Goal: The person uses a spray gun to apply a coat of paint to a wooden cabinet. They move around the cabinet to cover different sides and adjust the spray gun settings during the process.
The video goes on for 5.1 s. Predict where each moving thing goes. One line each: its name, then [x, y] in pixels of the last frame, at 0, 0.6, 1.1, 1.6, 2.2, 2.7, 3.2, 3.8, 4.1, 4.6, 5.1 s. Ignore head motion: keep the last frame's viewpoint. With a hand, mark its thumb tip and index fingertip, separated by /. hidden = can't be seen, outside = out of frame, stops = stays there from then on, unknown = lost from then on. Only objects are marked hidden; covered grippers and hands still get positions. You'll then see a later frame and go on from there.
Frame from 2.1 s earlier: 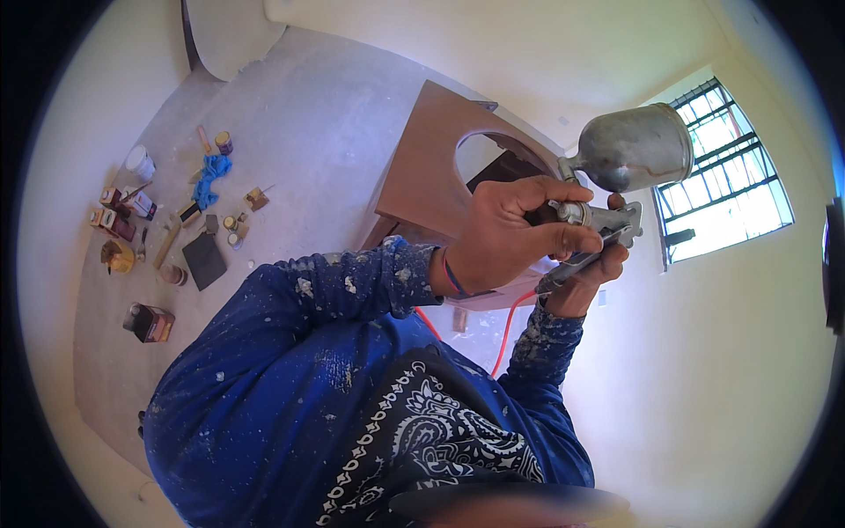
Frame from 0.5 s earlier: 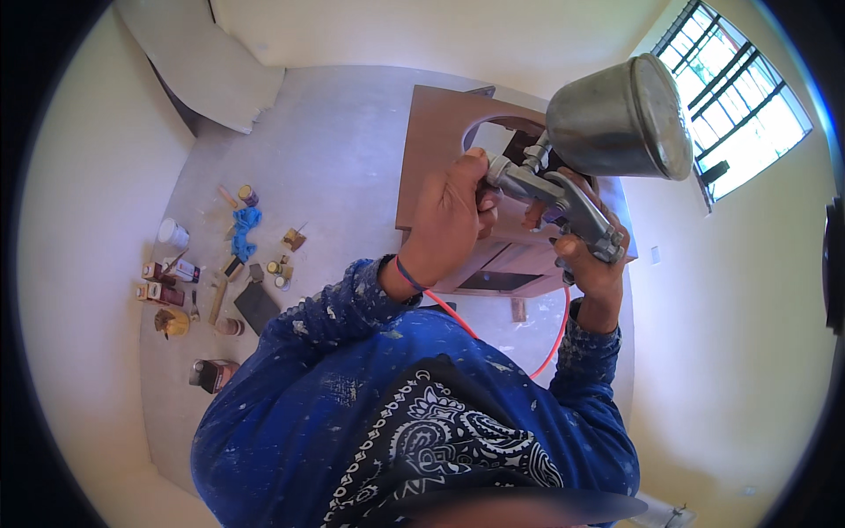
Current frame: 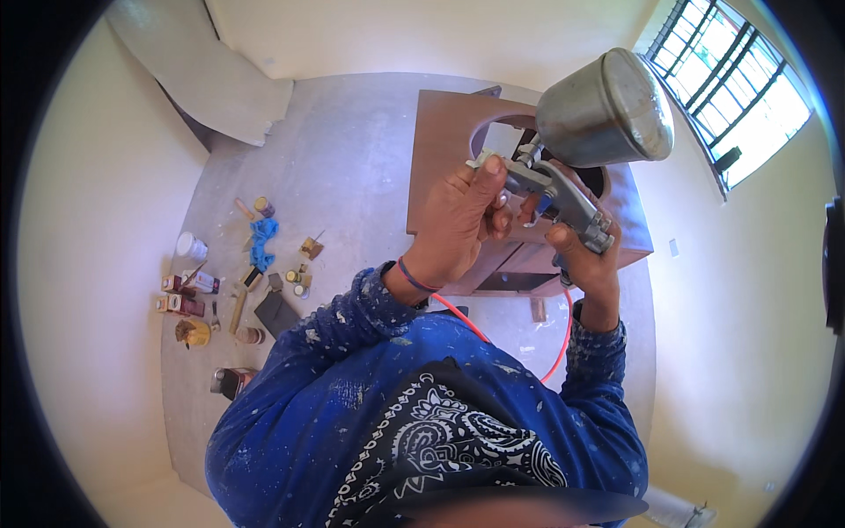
metal paint spray gun: [561, 182] [571, 189] [582, 45] [469, 16] [555, 42] [480, 33] [544, 54] [475, 44] [520, 53] [491, 59] [478, 66]
red air hose: [554, 367] [580, 338] [603, 333] [519, 292] [536, 295] [507, 312] [490, 324] [464, 344] [475, 359] [449, 359] [448, 372]
left hand: [481, 158]/[513, 172] [501, 173]/[524, 169] [469, 284]/[462, 289] [340, 275]/[337, 288] [341, 287]/[343, 303] [331, 271]/[331, 293] [312, 264]/[310, 285] [303, 257]/[302, 278] [309, 275]/[308, 295] [301, 285]/[299, 305] [296, 266]/[296, 288]
right hand: [548, 232]/[552, 163] [566, 241]/[549, 181] [569, 52]/[568, 66] [455, 24]/[461, 32] [527, 43]/[543, 56] [461, 37]/[473, 52] [513, 53]/[531, 71] [449, 48]/[467, 68] [482, 57]/[508, 77] [456, 60]/[473, 76] [451, 69]/[471, 89]

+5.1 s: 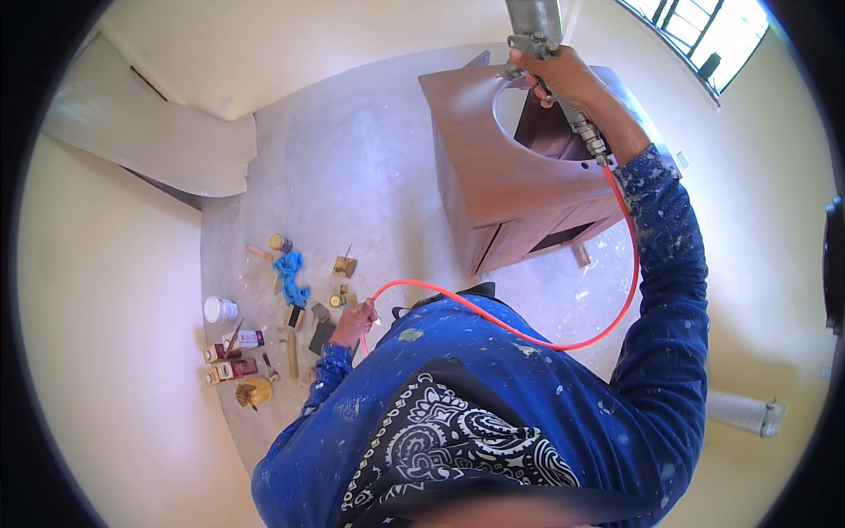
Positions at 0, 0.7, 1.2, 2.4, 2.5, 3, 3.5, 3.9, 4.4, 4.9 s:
metal paint spray gun: [533, 46] [498, 28] [459, 36] [547, 47] [550, 48] [474, 46] [434, 18] outside [448, 22] [461, 31]
red air hose: [554, 347] [492, 375] [469, 378] [551, 378] [550, 380] [502, 383] [439, 351] [434, 348] [453, 347] [468, 349]
left hand: [368, 299]/[373, 320] [354, 260]/[360, 257] [459, 13]/[483, 3] [365, 302]/[371, 319] [364, 299]/[368, 317] [383, 208]/[382, 196] [358, 26]/[366, 1] [321, 13]/outside outside outside
right hand: [508, 53]/[526, 71] [491, 24]/[502, 42] [451, 65]/[451, 60] [512, 48]/[534, 63] [513, 50]/[538, 66] [484, 82]/[465, 64] [462, 73]/[428, 43] [481, 38]/[442, 6] [458, 65]/[429, 36] [471, 63]/[440, 28]

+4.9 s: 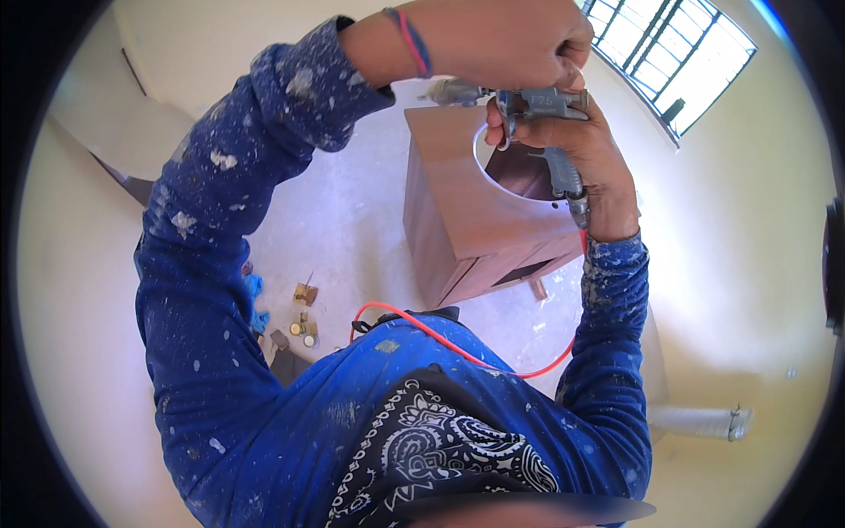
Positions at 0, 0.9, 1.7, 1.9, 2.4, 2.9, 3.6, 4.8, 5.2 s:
metal paint spray gun: [531, 103] [538, 93] [583, 93] [600, 110] [570, 119] [568, 115] [601, 134] [568, 136] [577, 148]
red air hose: [508, 374] [522, 377] [536, 389] [541, 399] [557, 418] [550, 428] [524, 418] [509, 417] [528, 416]
left hand: [579, 63]/[558, 64] [579, 71]/[559, 55] [476, 140]/[486, 113] [396, 292]/[399, 273] [367, 324]/[370, 340] [374, 313]/[363, 326] [374, 310]/[362, 327] [372, 303]/[360, 320] [375, 309]/[366, 325]
right hand: [529, 131]/[505, 91] [540, 128]/[516, 90] [572, 116]/[565, 108] [582, 121]/[584, 127] [558, 116]/[559, 130] [550, 123]/[554, 138] [572, 135]/[581, 150] [549, 143]/[553, 154] [557, 152]/[562, 164]

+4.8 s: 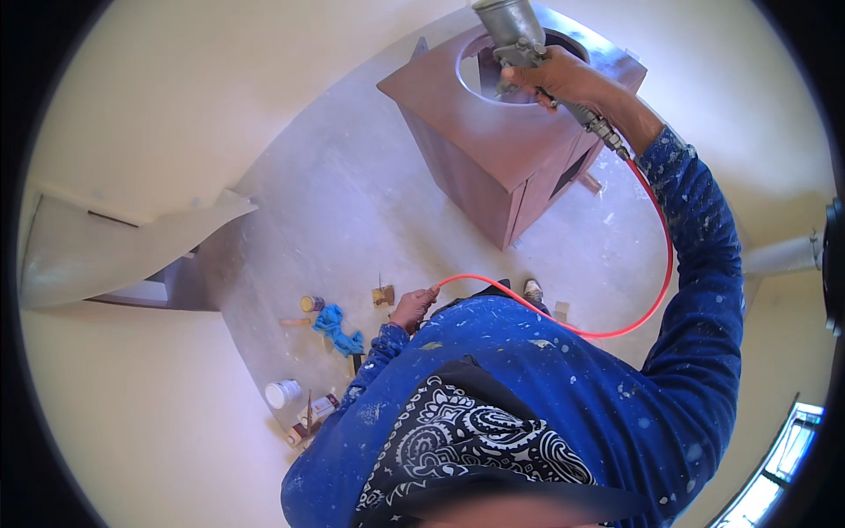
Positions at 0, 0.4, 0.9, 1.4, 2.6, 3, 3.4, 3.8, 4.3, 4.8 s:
metal paint spray gun: [520, 54] [537, 60] [516, 81] [541, 68] [569, 73] [554, 89] [561, 101] [555, 96] [562, 96] [553, 101]
red air hose: [601, 334] [617, 327] [637, 321] [632, 323] [634, 321] [646, 322] [645, 325] [628, 290] [626, 293] [646, 324]
left hand: [435, 286]/[433, 305] [440, 290]/[440, 306] [450, 278]/[449, 297] [449, 279]/[447, 297] [450, 278]/[448, 297] [453, 268]/[450, 288] [459, 267]/[456, 280] [530, 114]/[523, 92] [539, 101]/[539, 87] [466, 267]/[466, 273]
right hand: [506, 73]/[517, 79] [519, 76]/[532, 82] [501, 101]/[523, 106] [525, 84]/[540, 91] [552, 87]/[568, 92] [545, 104]/[553, 107] [555, 119]/[561, 122] [558, 122]/[558, 125] [563, 118]/[567, 121] [549, 122]/[550, 122]

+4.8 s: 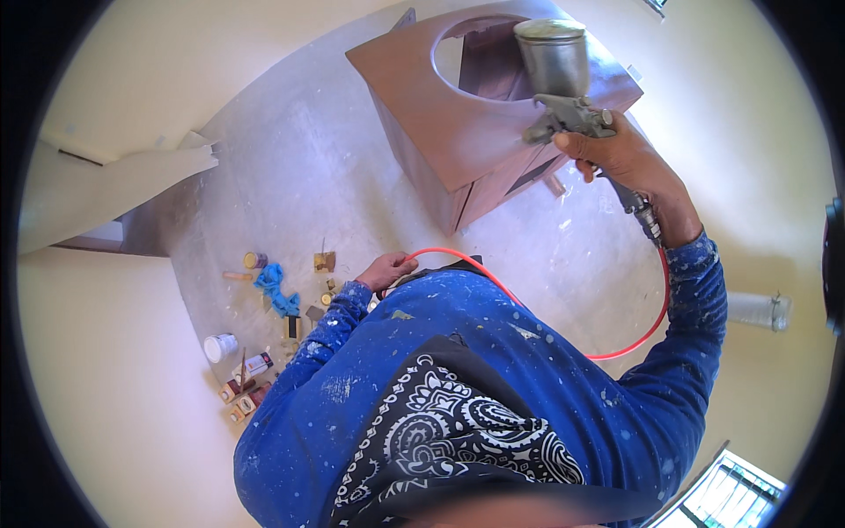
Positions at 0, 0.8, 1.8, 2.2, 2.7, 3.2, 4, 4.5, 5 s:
metal paint spray gun: [570, 114] [633, 93] [618, 94] [569, 105] [614, 123] [672, 143] [672, 135] [651, 152] [670, 174]
red air hose: [597, 358] [571, 355] [565, 359] [577, 372] [582, 362] [600, 339] [629, 332] [627, 338] [640, 322]
left hand: [416, 262]/[414, 267] [388, 281]/[385, 300] [391, 264]/[389, 280] [393, 251]/[388, 270] [409, 255]/[403, 275] [444, 264]/[437, 282] [451, 260]/[452, 276] [446, 258]/[449, 272] [483, 267]/[482, 279]
right hand: [559, 138]/[557, 134] [601, 100]/[614, 112] [591, 108]/[598, 97] [560, 120]/[554, 123] [600, 135]/[601, 140] [651, 144]/[655, 152] [663, 141]/[663, 152] [647, 165]/[646, 170] [664, 185]/[659, 186]

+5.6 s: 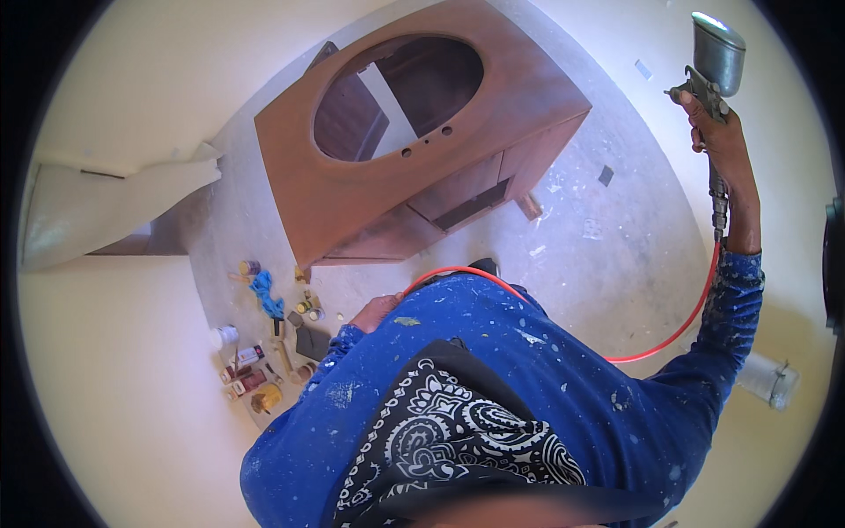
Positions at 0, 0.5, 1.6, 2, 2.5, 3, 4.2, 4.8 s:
metal paint spray gun: [704, 92] [625, 83] [607, 3] outside outside outside outside outside
red air hose: [621, 359] [625, 382] hidden hidden hidden hidden hidden hidden
left hand: [398, 293]/[408, 307] [390, 274]/[399, 291] unknown
right hand: [677, 94]/[688, 118] [625, 98]/[623, 122] [576, 4]/[598, 33] outside/[594, 9] outside outside/[577, 6] outside outside

